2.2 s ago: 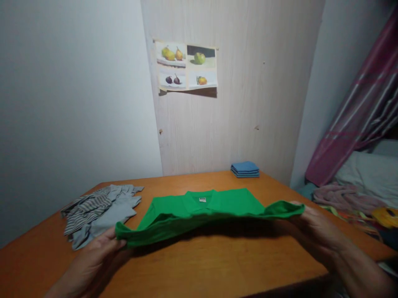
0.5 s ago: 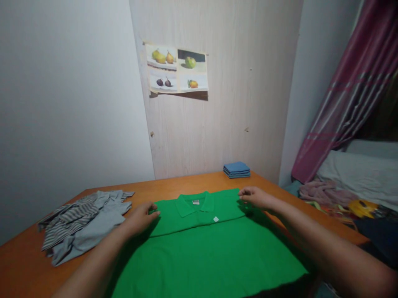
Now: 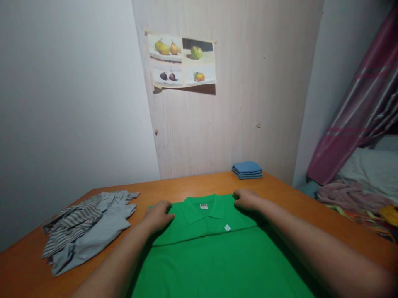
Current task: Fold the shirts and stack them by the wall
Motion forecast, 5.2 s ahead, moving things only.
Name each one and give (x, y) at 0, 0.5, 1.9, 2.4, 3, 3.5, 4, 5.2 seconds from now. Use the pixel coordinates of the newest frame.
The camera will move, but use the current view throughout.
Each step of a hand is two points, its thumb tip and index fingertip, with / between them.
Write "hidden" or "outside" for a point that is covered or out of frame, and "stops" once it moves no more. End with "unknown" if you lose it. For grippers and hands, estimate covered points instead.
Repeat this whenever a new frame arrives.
green polo shirt: (211, 252) (214, 256) (213, 252) (213, 252) (213, 252) (213, 252) (209, 241) (213, 258)
left hand: (172, 216)/(171, 208) (171, 210)/(170, 209) (161, 282)/(160, 277) (165, 295)/(165, 257) (202, 223)/(200, 214) (172, 223)/(167, 213) (166, 210)/(169, 200) (144, 232)/(148, 236)
right hand: (238, 204)/(234, 200) (238, 197)/(237, 197) (279, 244)/(274, 244) (274, 258)/(265, 234) (218, 216)/(217, 205) (244, 210)/(244, 202) unknown

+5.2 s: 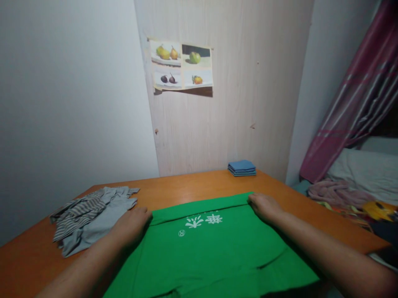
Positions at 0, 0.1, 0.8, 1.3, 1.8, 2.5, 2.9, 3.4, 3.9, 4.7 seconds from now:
green polo shirt: (208, 244) (208, 244) (212, 238) (212, 235) (209, 243) stops
left hand: (145, 221)/(149, 225) (143, 224)/(148, 225) (185, 214)/(183, 203) (185, 215)/(183, 203) (187, 215)/(184, 204) (172, 215)/(161, 206) (194, 203)/(188, 194) (196, 211)/(188, 201) (172, 220)/(164, 206) (163, 216)/(166, 212)
right hand: (253, 202)/(252, 205) (254, 202)/(252, 205) (261, 186)/(263, 196) (257, 197)/(258, 199) (238, 199)/(242, 192) (238, 199)/(243, 191) (212, 196)/(216, 186) (208, 207)/(214, 195) (239, 202)/(247, 193) (238, 204)/(234, 200)

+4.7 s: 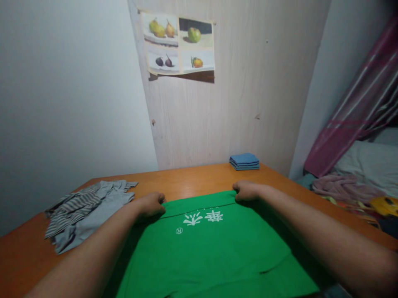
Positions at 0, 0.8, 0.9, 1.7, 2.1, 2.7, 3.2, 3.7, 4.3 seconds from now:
green polo shirt: (206, 242) (202, 223) (203, 225) (210, 252) (209, 253) (209, 246) stops
left hand: (160, 212)/(164, 208) (159, 200)/(159, 198) (157, 202)/(158, 199) (143, 266)/(150, 262) (150, 281)/(162, 261) (215, 273)/(208, 240) (204, 272)/(203, 238) (195, 270)/(201, 238) (197, 280)/(195, 241)
right hand: (238, 199)/(234, 195) (239, 184)/(238, 184) (242, 186)/(241, 185) (278, 242)/(266, 226) (277, 242)/(266, 226) (261, 240)/(245, 223) (279, 267)/(257, 248) (271, 281)/(256, 256) (245, 265)/(239, 245)

